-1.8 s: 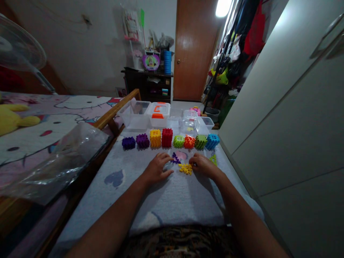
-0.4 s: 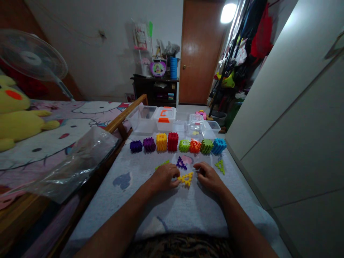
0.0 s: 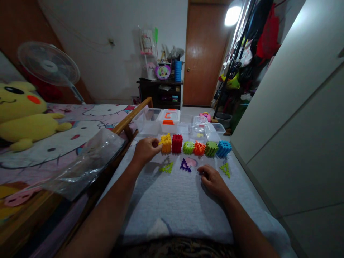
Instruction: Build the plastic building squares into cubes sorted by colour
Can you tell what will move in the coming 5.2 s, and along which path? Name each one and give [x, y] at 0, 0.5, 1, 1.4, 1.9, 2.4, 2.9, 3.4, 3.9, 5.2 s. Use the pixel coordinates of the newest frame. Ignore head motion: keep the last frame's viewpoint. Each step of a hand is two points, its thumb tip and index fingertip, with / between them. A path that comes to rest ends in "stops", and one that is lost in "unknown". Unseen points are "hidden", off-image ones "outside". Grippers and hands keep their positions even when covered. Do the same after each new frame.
purple triangular building piece: [185, 166] [185, 166] [185, 166] [184, 165] [182, 165] [180, 161] [139, 142] [140, 144] stops
lime green triangular building piece: [168, 168] [168, 168] [168, 168] [168, 168] [168, 168] [168, 168] [168, 168] [168, 168] [168, 168] [179, 177]
lime green triangular building piece: [225, 169] [225, 169] [225, 169] [225, 169] [225, 169] [225, 169] [225, 169] [225, 169] [225, 169] [203, 174]
left hand: [162, 146]/[160, 147] [163, 141]/[161, 142] [164, 144]/[161, 145] [167, 173]/[167, 167] [176, 171]/[177, 164] [171, 167]/[172, 166] [137, 148]/[136, 149] [142, 149]/[139, 151] [144, 150]/[139, 152] [171, 172]/[173, 173]
right hand: [204, 178]/[198, 174] [204, 178]/[198, 174] [202, 177]/[197, 174] [191, 172]/[190, 170] [190, 167]/[188, 171] [189, 167]/[187, 169] [190, 171]/[187, 170] [190, 172]/[188, 171] [190, 172]/[187, 170] [212, 178]/[205, 171]

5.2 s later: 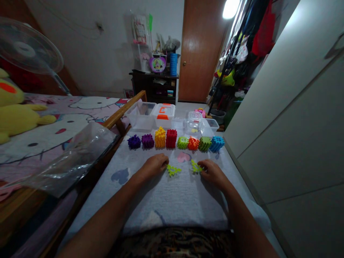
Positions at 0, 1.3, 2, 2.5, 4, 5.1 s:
lime green triangular building piece: [173, 171] [173, 165] [173, 164] [174, 164] [182, 139] [183, 140]
lime green triangular building piece: [196, 168] [182, 168] [176, 164] [176, 164] [183, 139] [183, 139]
left hand: [165, 166]/[167, 167] [168, 169]/[168, 169] [169, 169]/[168, 168] [170, 167]/[169, 168] [166, 165]/[169, 160] [166, 165]/[168, 162]
right hand: [205, 171]/[198, 165] [189, 165]/[186, 166] [182, 164]/[180, 165] [183, 165]/[182, 166] [186, 143]/[187, 142] [192, 163]/[191, 166]

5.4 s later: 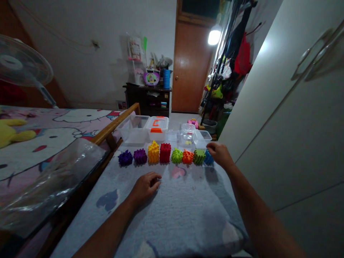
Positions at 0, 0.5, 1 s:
left hand: [159, 183]/[162, 180] [159, 182]/[162, 181] [173, 165]/[178, 160]
right hand: [209, 149]/[205, 149] [212, 143]/[209, 137] [210, 143]/[207, 139]

